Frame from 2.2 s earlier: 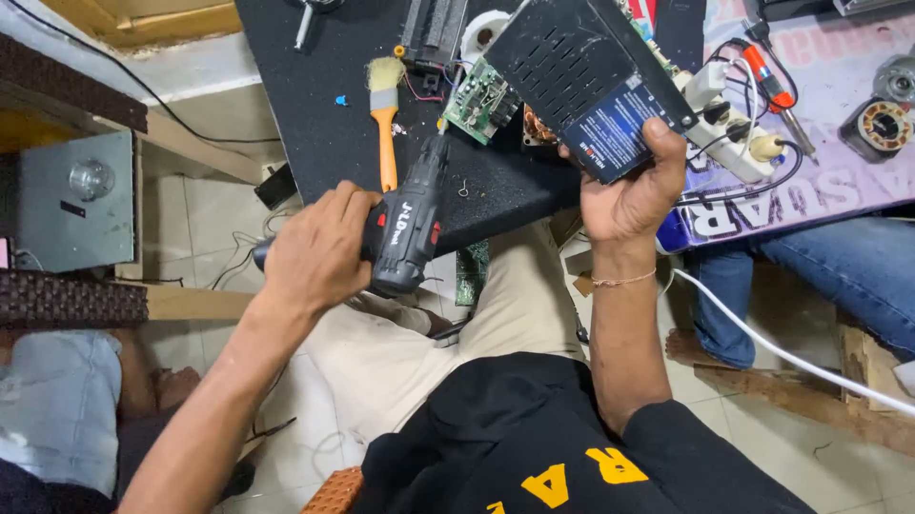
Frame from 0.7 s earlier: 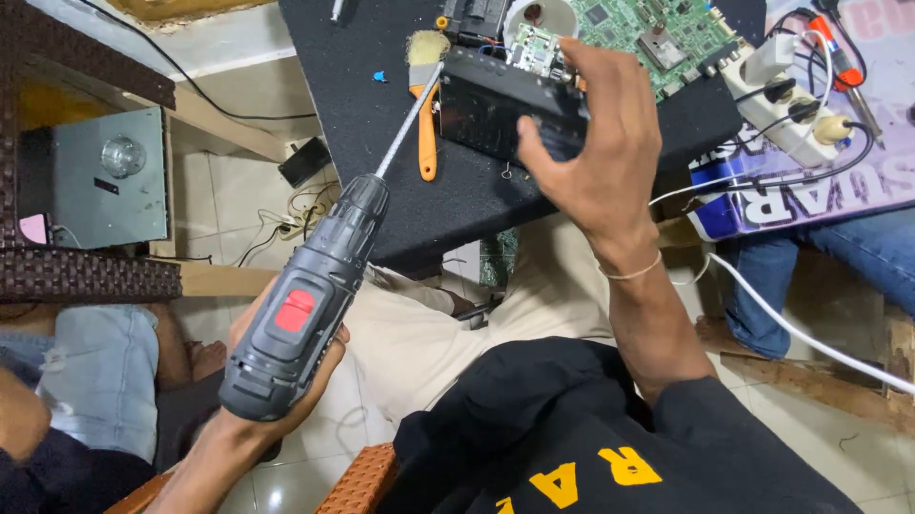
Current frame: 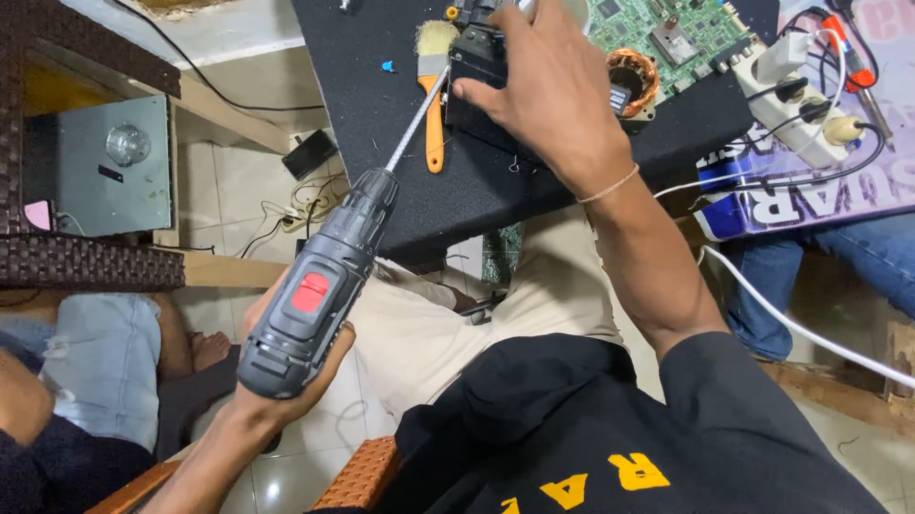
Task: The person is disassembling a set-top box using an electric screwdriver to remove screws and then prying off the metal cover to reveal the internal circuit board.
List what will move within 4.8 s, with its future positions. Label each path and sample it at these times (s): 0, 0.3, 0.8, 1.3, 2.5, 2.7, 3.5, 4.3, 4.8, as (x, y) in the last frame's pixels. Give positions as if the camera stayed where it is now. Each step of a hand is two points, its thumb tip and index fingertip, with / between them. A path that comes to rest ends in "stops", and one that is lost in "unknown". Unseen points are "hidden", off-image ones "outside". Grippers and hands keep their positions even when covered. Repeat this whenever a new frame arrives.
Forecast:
gray cordless electric screwdriver: (319, 283) (323, 283) (308, 267) (288, 262) (265, 255) (291, 256) (275, 251) (264, 286) (312, 270)
left hand: (348, 323)/(328, 267) (340, 321)/(327, 303) (360, 299)/(353, 292) (324, 298)/(276, 276) (323, 287)/(262, 269) (341, 284)/(284, 265) (327, 283)/(304, 249) (325, 316)/(317, 304) (352, 297)/(349, 282)
right hand: (455, 86)/(502, 21) (454, 89)/(484, 25) (451, 90)/(478, 19) (452, 90)/(469, 19) (453, 93)/(485, 24) (454, 92)/(489, 28) (455, 93)/(488, 28) (460, 97)/(497, 24) (460, 103)/(502, 35)

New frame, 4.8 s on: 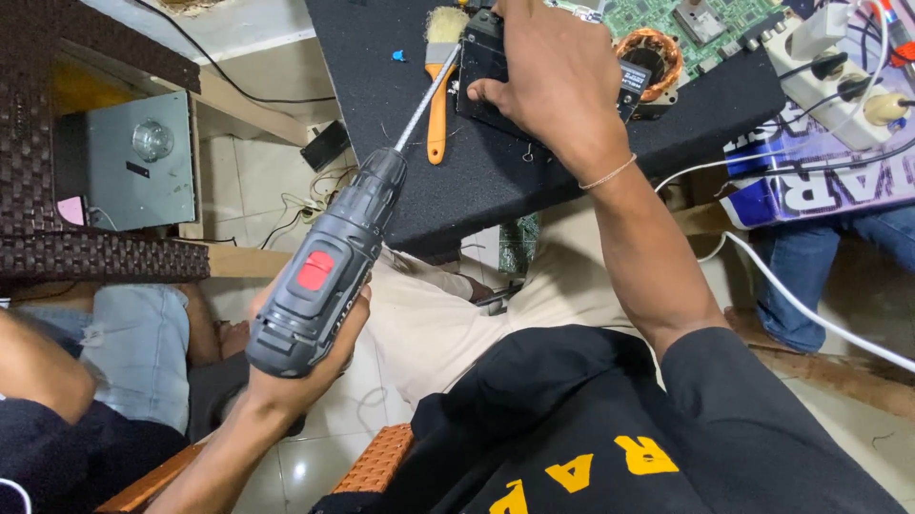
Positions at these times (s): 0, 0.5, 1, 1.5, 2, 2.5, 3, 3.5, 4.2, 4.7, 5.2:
gray cordless electric screwdriver: (325, 264) (332, 266) (359, 277) (364, 291) (315, 270) (321, 269) (318, 269) (323, 269) (301, 257) (323, 270) (325, 275)
left hand: (364, 290)/(361, 275) (370, 293)/(358, 284) (362, 300)/(355, 266) (344, 298)/(348, 254) (378, 290)/(378, 288) (380, 296)/(384, 278) (385, 286)/(380, 302) (383, 293)/(384, 280) (364, 292)/(286, 289) (382, 294)/(333, 227) (378, 288)/(350, 249)
right hand: (472, 91)/(514, 18) (474, 91)/(512, 18) (478, 94)/(514, 27) (474, 97)/(513, 39) (474, 101)/(508, 40) (470, 101)/(510, 37) (471, 100)/(509, 36) (472, 98)/(510, 34) (474, 98)/(511, 40) (473, 97)/(509, 37) (470, 100)/(508, 32)

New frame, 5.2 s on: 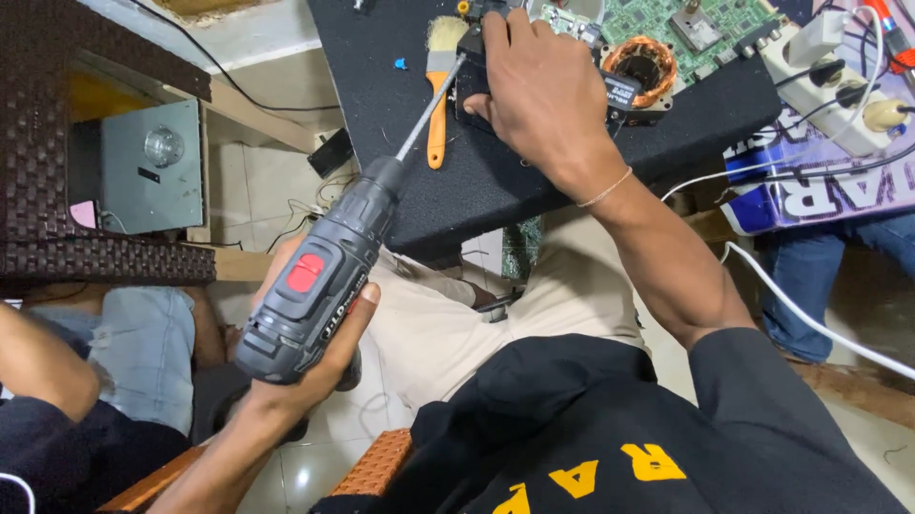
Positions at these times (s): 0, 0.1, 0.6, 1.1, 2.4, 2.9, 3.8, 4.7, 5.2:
gray cordless electric screwdriver: (319, 271) (316, 269) (314, 275) (307, 284) (312, 285) (334, 290) (315, 298) (249, 266) (249, 275)
left hand: (371, 285)/(344, 247) (368, 284)/(340, 267) (367, 290)/(340, 279) (360, 298)/(328, 293) (364, 308)/(343, 303) (368, 316)/(352, 274) (297, 326)/(315, 257) (295, 295)/(282, 264) (298, 302)/(286, 272)
right hand: (466, 105)/(502, 39) (467, 104)/(505, 43) (466, 104)/(502, 41) (468, 105)/(500, 41) (469, 102)/(505, 34) (467, 120)/(502, 26) (476, 140)/(488, 21) (466, 124)/(469, 13) (497, 110)/(492, 8)

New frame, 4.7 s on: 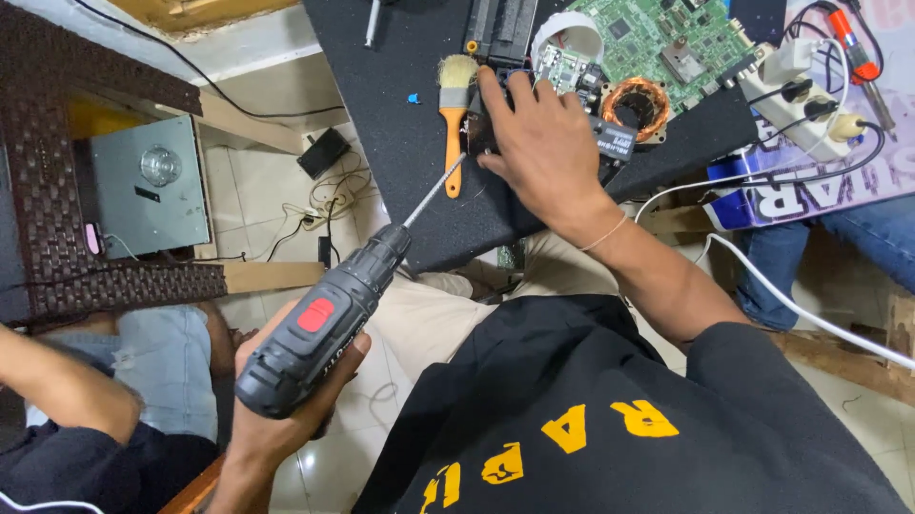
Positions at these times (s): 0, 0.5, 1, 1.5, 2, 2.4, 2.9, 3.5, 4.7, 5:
gray cordless electric screwdriver: (322, 321) (326, 331) (420, 336) (468, 330) (467, 327) (460, 328) (463, 329) (501, 355) (471, 355) (469, 357)
black and silver set-top box: (543, 126) (543, 129) (558, 135) (567, 129) (565, 127) (564, 127) (563, 128) (567, 130) (555, 131) (556, 132)
left hand: (363, 342)/(347, 316) (370, 351)/(353, 324) (446, 361)/(435, 305) (492, 356)/(482, 294) (482, 353)/(478, 299) (470, 351)/(469, 299) (489, 352)/(480, 304) (480, 358)/(496, 311) (484, 364)/(476, 318) (485, 369)/(476, 319)
right hand: (482, 161)/(488, 73) (511, 152)/(506, 63) (599, 167)/(589, 94) (615, 173)/(627, 101) (613, 170)/(625, 102) (610, 165)/(624, 101) (610, 166)/(624, 102) (612, 168)/(626, 107) (603, 170)/(607, 111) (607, 176)/(605, 112)

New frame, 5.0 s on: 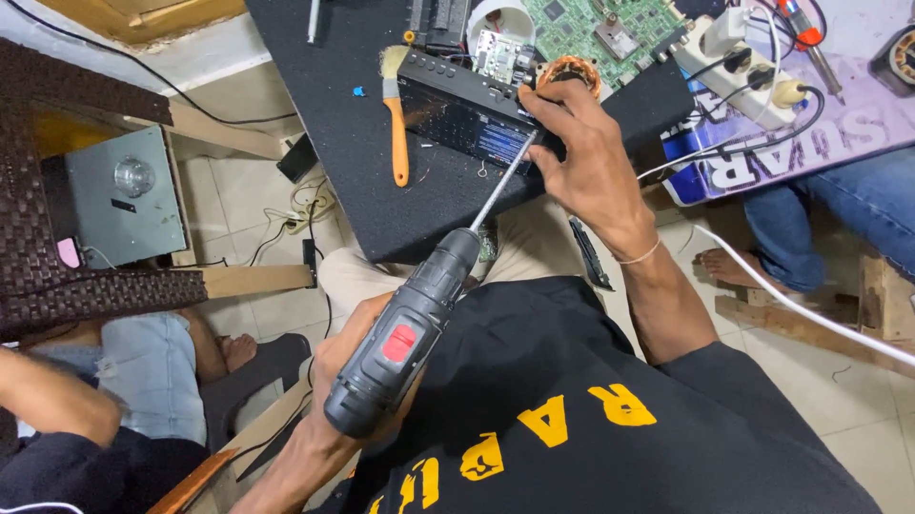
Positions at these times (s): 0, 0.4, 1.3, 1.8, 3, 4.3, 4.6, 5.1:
gray cordless electric screwdriver: (400, 334) (398, 335) (376, 331) (364, 319) (348, 310) (370, 176) (385, 175) (385, 175)
black and silver set-top box: (472, 111) (473, 109) (475, 105) (472, 106) (475, 97) (511, 87) (500, 103) (486, 116)
left hand: (419, 345)/(404, 297) (419, 349)/(402, 297) (397, 350)/(388, 300) (386, 341)/(372, 297) (373, 334)/(358, 293) (381, 206)/(344, 159) (377, 206)/(359, 159) (375, 212)/(360, 154)
right hand: (522, 151)/(519, 89) (516, 140)/(521, 87) (518, 130)/(521, 85) (529, 114)/(510, 89) (442, 110)/(427, 110) (546, 109)/(508, 62) (581, 96)/(476, 96) (507, 178)/(481, 100)

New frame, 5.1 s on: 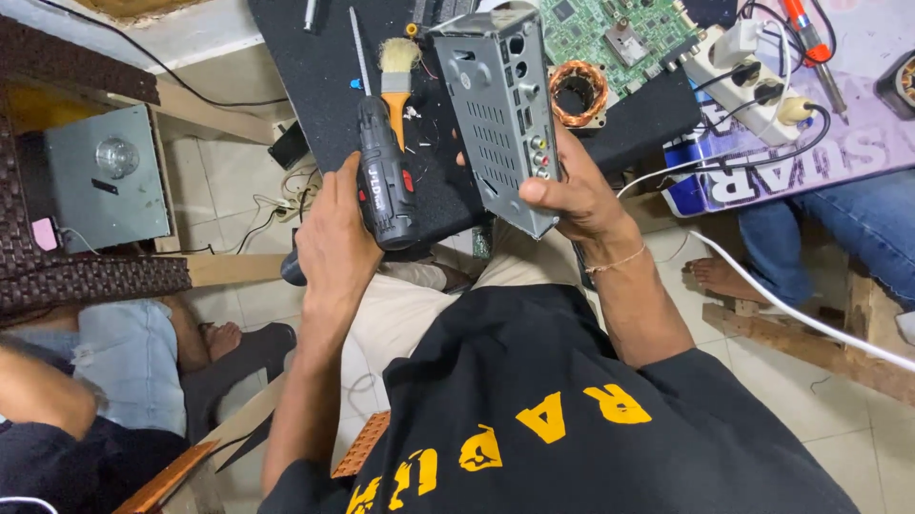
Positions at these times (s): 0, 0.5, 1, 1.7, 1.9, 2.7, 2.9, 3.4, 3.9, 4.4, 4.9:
black and silver set-top box: (496, 121) (479, 119) (480, 114) (495, 120) (502, 124) (477, 165) (487, 164) (494, 180) (471, 147) (462, 136) (440, 128)
left hand: (372, 212)/(360, 151) (370, 212)/(357, 151) (368, 214)/(352, 152) (371, 214)/(352, 161) (368, 218)/(354, 165) (386, 249)/(365, 163) (378, 250)/(364, 159) (375, 247)/(364, 157) (370, 231)/(337, 147) (419, 185)/(375, 136) (376, 144)/(350, 145)
right hand: (516, 188)/(491, 104) (486, 191)/(480, 91) (539, 140)/(450, 97) (547, 120)/(457, 101) (543, 143)/(472, 97) (496, 210)/(442, 153) (503, 210)/(449, 150) (504, 241)/(450, 180) (479, 190)/(439, 138) (475, 145)/(452, 128) (444, 129)/(415, 114)

